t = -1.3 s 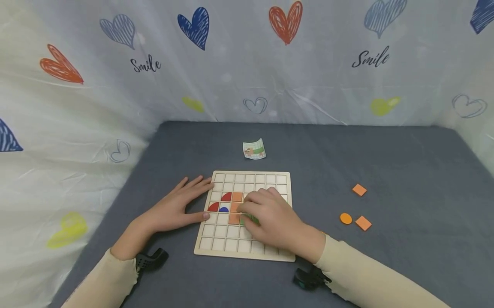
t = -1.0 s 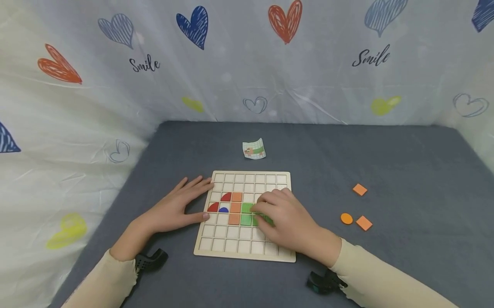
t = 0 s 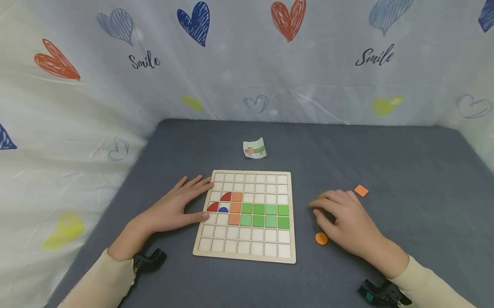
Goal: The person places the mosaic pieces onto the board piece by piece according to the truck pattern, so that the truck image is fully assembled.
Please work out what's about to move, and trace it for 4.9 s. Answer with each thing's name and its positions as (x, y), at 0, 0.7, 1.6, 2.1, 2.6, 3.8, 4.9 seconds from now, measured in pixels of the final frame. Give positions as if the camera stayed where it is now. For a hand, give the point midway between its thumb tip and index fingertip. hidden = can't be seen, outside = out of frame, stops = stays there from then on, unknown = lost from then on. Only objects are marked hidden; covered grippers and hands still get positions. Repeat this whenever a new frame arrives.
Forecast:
orange square tile: (366, 225) (366, 225) (368, 230) (364, 219) (339, 214) (252, 223) (222, 219)
right hand: (310, 210) (350, 219) (366, 232) (361, 221) (336, 215) (248, 225) (220, 222)

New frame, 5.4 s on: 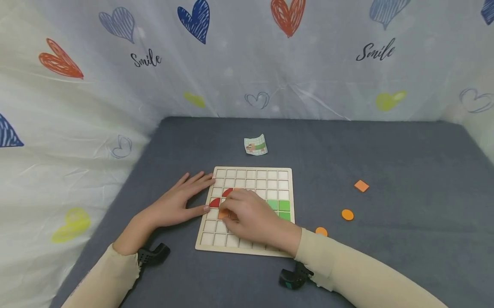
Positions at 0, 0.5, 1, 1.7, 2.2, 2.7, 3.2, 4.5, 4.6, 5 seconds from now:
orange square tile: (361, 186) (361, 186) (361, 186) (361, 186) (361, 186) (362, 186) (362, 187) (356, 184) (352, 184) (330, 190)
right hand: (221, 217) (227, 207) (231, 215) (257, 216) (292, 208) (328, 194) (354, 190) (353, 186) (350, 186) (327, 191)

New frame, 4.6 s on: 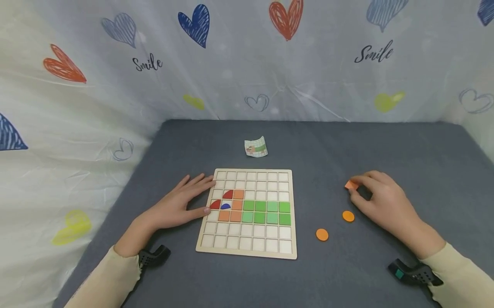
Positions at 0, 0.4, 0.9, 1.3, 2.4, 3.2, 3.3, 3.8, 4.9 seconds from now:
orange square tile: (351, 185) (329, 192) (290, 199) (268, 204) (214, 216) stops
right hand: (349, 187) (326, 192) (288, 201) (265, 206) (210, 218) (206, 216) (205, 216) (213, 223) (275, 227)

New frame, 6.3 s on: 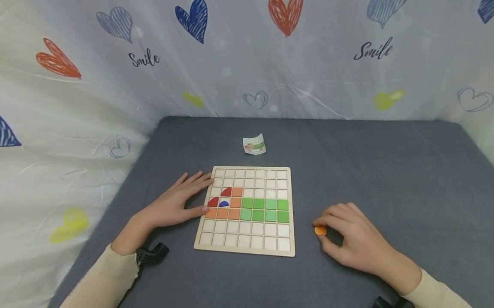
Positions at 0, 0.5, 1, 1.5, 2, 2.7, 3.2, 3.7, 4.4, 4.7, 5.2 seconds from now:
orange round tile: (320, 230) (311, 227) (292, 227) (272, 229) stops
right hand: (315, 232) (308, 228) (289, 228) (268, 231) (267, 231) (268, 231) (276, 228) (290, 223) (335, 211) (345, 215) (348, 214)

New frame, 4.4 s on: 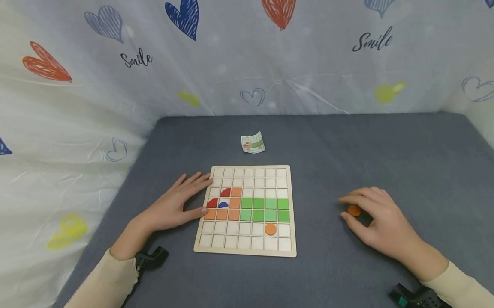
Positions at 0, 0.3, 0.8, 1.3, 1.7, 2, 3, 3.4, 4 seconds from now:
orange round tile: (354, 210) (354, 210) (355, 209) (346, 208) (319, 221) (296, 228) (228, 229) (218, 228) (219, 229)
right hand: (336, 209) (347, 213) (350, 212) (342, 210) (314, 222) (290, 228) (223, 231) (215, 229) (215, 230)

